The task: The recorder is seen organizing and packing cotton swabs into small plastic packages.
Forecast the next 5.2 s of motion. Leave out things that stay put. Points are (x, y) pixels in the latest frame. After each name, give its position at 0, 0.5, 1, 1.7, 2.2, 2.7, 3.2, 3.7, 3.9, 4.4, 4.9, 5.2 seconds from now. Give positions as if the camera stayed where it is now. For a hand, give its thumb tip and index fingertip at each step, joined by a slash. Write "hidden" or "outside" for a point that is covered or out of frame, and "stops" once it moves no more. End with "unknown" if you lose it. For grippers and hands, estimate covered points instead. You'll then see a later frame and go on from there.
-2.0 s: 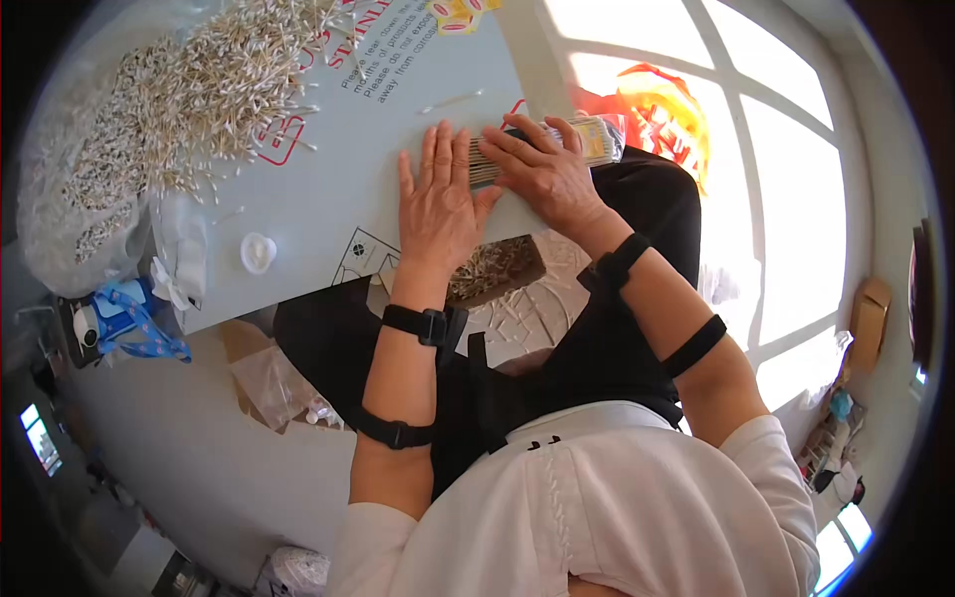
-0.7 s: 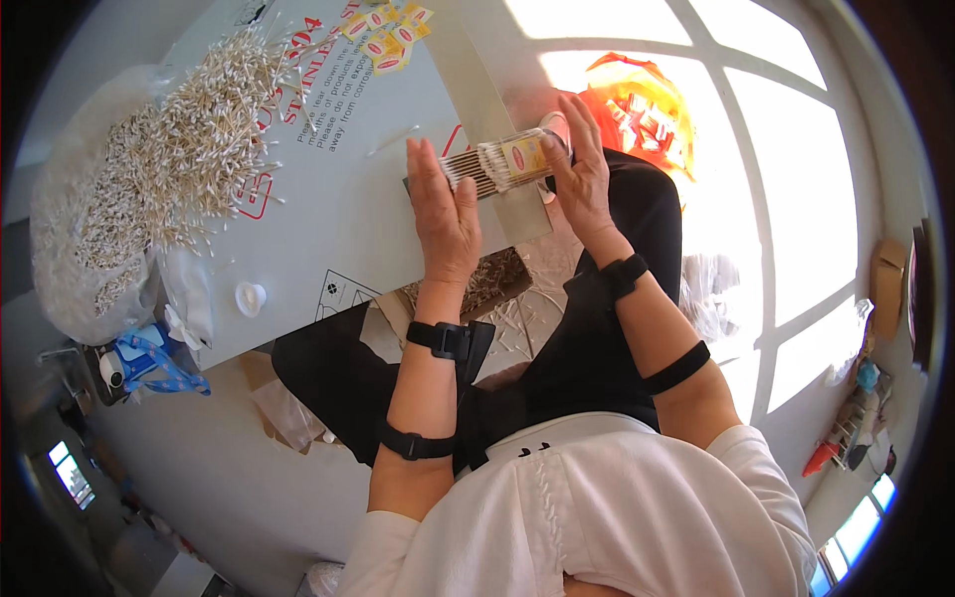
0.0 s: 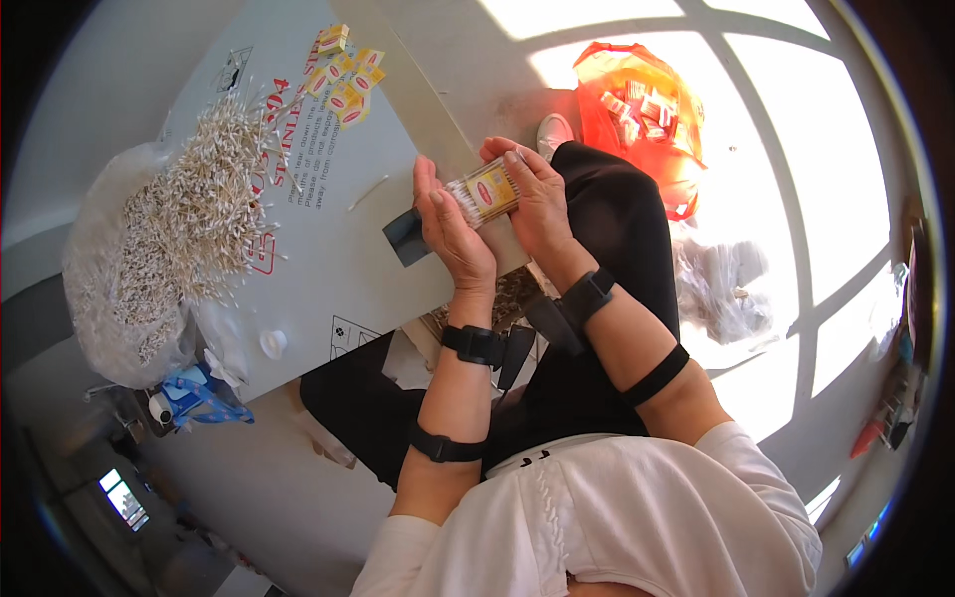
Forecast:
clear packet of cotton swabs with yellow label: (486, 191) (492, 182) (520, 166) (515, 169) (516, 169) (553, 182) (480, 288) (448, 281) (448, 275) (437, 276) stops
left hand: (430, 191)/(420, 159) (437, 192)/(423, 163) (445, 184)/(451, 145) (413, 203)/(444, 185) (417, 196)/(449, 177) (472, 214)/(464, 188) (460, 313)/(460, 313) (435, 282)/(431, 282) (438, 279)/(430, 279) (424, 270)/(411, 278) (421, 273)/(412, 273) (422, 271)/(417, 270)
right hand: (508, 153)/(493, 141) (497, 167)/(507, 143) (481, 177)/(494, 150) (497, 159)/(499, 141) (497, 161)/(500, 140) (562, 155)/(546, 151) (468, 245)/(457, 253) (465, 277)/(462, 273) (462, 273)/(462, 266) (454, 265)/(454, 260) (452, 262)/(453, 257) (441, 268)/(441, 260)

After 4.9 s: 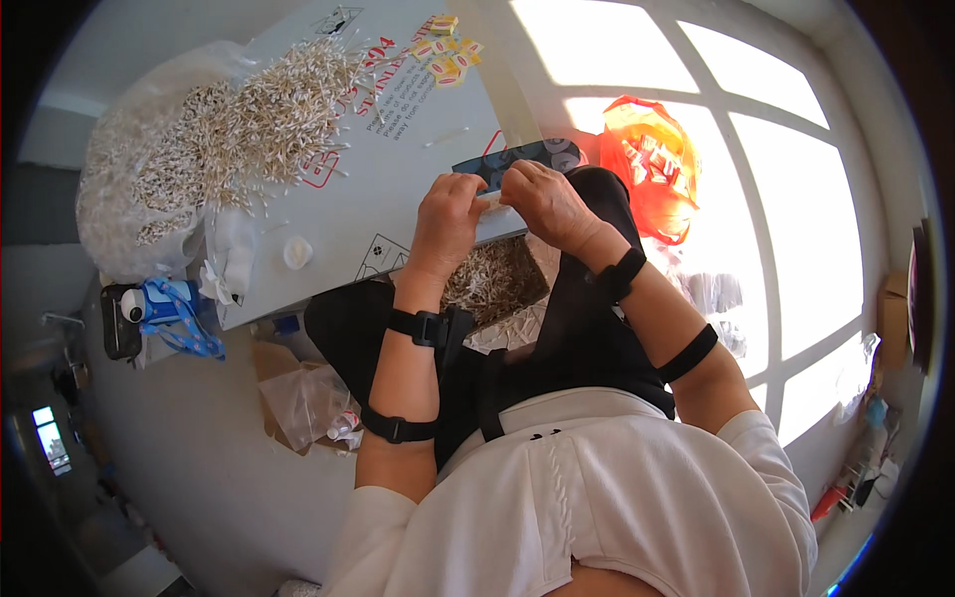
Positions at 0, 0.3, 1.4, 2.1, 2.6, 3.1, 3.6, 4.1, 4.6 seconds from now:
left hand: (483, 204)/(479, 198) (483, 203)/(482, 198) (485, 196)/(481, 194) (472, 197)/(471, 193) (470, 195)/(469, 191) (482, 197)/(479, 194) (469, 197)/(467, 188) (465, 197)/(458, 188) (475, 195)/(477, 189)
right hand: (511, 201)/(516, 193) (503, 201)/(506, 193) (496, 200)/(501, 198) (504, 191)/(509, 187) (500, 191)/(505, 187) stops

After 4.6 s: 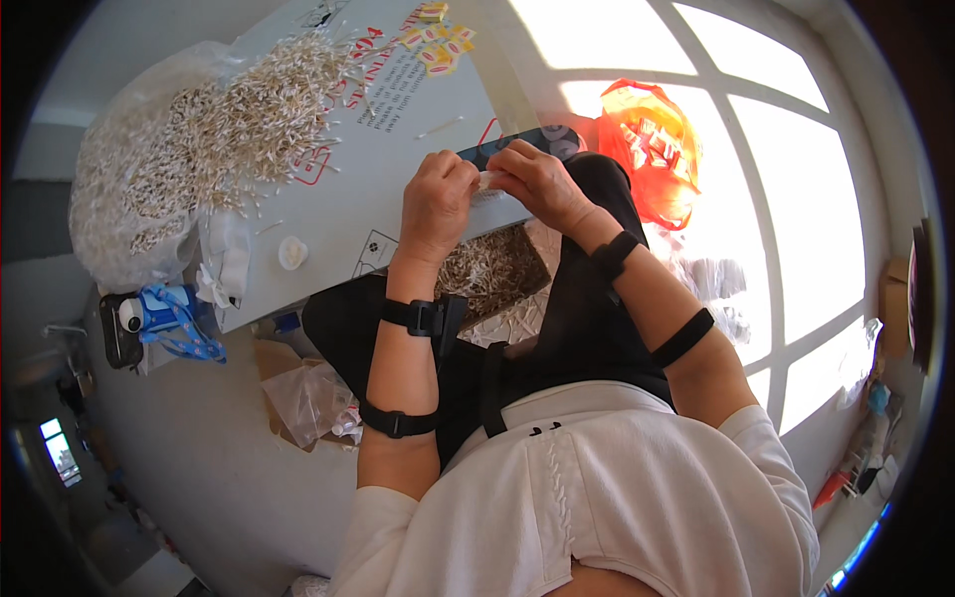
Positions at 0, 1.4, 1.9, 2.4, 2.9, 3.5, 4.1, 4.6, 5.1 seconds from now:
left hand: (471, 186)/(472, 180) (477, 177)/(470, 175) (467, 189)/(470, 176) (463, 189)/(478, 166) (464, 185)/(470, 161) (490, 198)/(402, 142) (487, 184)/(478, 159) (491, 185)/(486, 165) (491, 183)/(487, 163)
right hand: (495, 183)/(497, 170) (495, 186)/(499, 175) (497, 181)/(497, 168) (493, 181)/(488, 165) (487, 170)/(489, 150) (489, 177)/(486, 165) (485, 163)/(490, 161) (493, 164)/(485, 154) (499, 159)/(495, 153)

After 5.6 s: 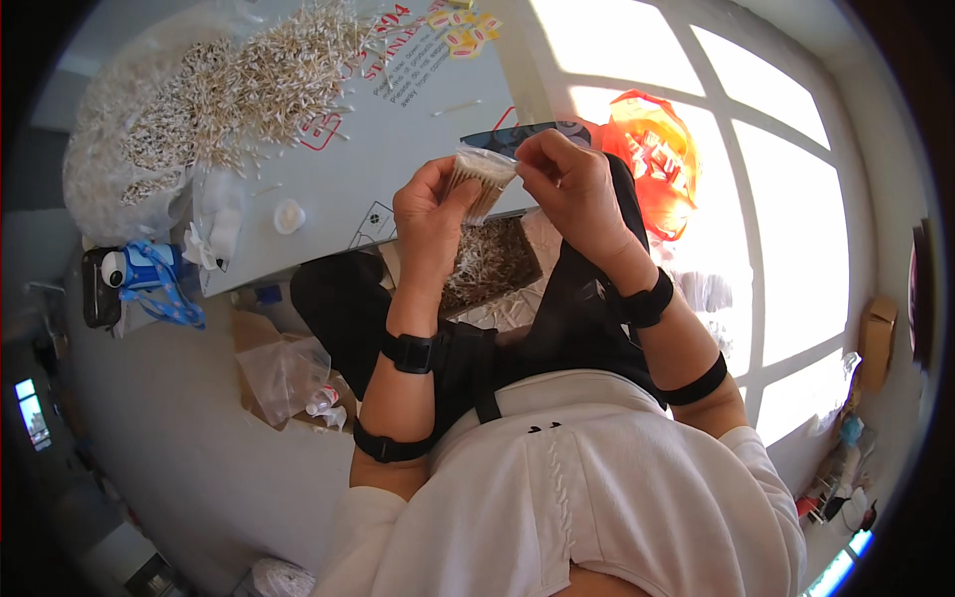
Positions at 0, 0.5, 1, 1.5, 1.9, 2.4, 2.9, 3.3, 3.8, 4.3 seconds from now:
clear packet of cotton swabs with yellow label: (482, 182) (479, 227) (497, 249) (507, 291) (512, 314) (511, 315) (504, 295) (513, 299) (498, 277) (480, 177)
left hand: (478, 184)/(471, 160) (482, 234)/(468, 201) (507, 256)/(490, 220) (469, 263)/(470, 250) (468, 275)/(470, 278) (471, 282)/(467, 288) (443, 266)/(443, 275) (487, 265)/(484, 262) (442, 259)/(442, 257) (466, 176)/(462, 175)
right hand: (525, 174)/(529, 162) (521, 219)/(520, 211) (519, 227)/(524, 224) (526, 245)/(532, 239) (526, 271)/(535, 265) (531, 280)/(541, 268) (546, 250)/(546, 238) (527, 252)/(533, 249) (522, 229)/(527, 230) (499, 171)/(499, 165)

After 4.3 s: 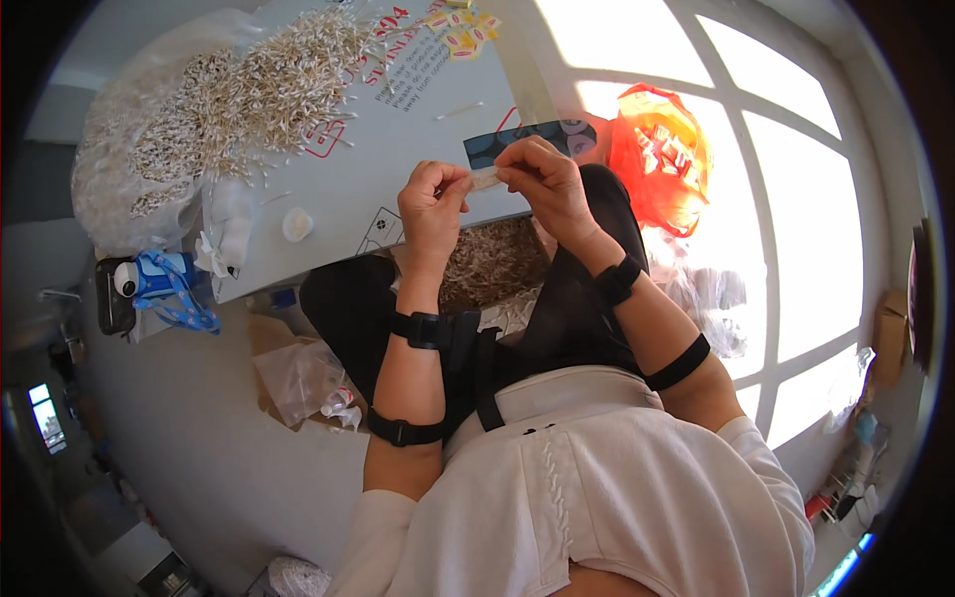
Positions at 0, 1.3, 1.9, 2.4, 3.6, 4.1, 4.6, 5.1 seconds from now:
clear packet of cotton swabs with yellow label: (483, 181) (493, 201) (481, 189) (472, 195) (500, 217) (499, 229) (498, 223) (493, 190)
left hand: (470, 180)/(466, 179) (487, 197)/(482, 196) (488, 206)/(482, 180) (488, 212)/(479, 184) (522, 247)/(492, 185) (531, 248)/(507, 204) (539, 250)/(514, 199) (505, 197)/(500, 172)
right hand: (502, 174)/(502, 169) (506, 198)/(511, 195) (501, 184)/(508, 183) (496, 188)/(497, 182) (510, 236)/(520, 194) (521, 241)/(524, 207) (520, 235)/(521, 202) (513, 191)/(499, 179)

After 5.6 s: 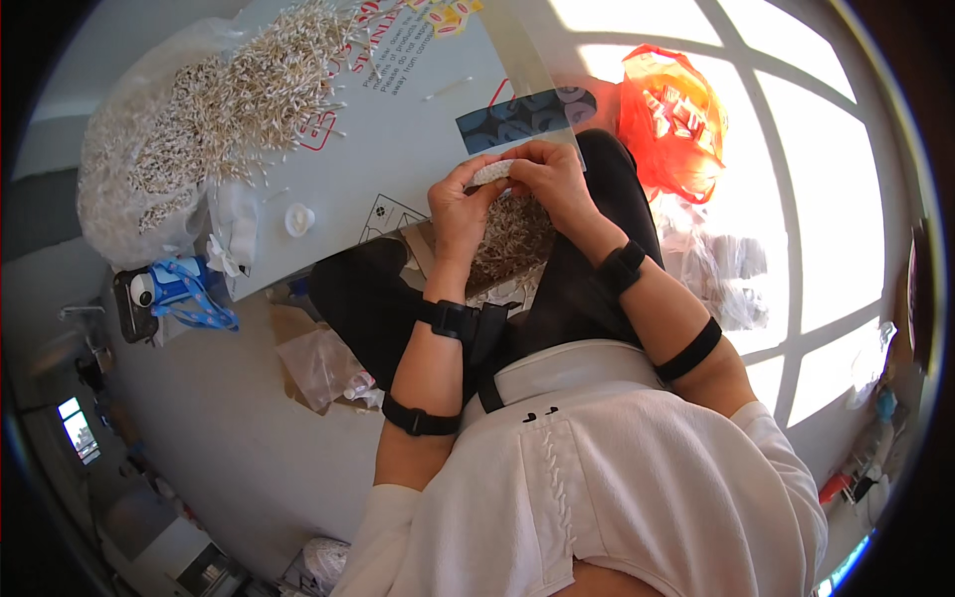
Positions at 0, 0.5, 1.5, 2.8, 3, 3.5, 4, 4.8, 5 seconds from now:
left hand: (505, 178)/(498, 157) (508, 178)/(500, 158) (495, 166)/(497, 153) (484, 174)/(478, 191) (484, 169)/(482, 184) (490, 185)/(473, 163) (483, 173)/(475, 156) (486, 149)/(485, 165) (484, 150)/(485, 164)
right hand: (508, 165)/(500, 162) (501, 166)/(501, 165) (502, 165)/(500, 159) (497, 182)/(492, 164) (498, 192)/(491, 170) (503, 186)/(498, 173) (502, 166)/(506, 162) stops

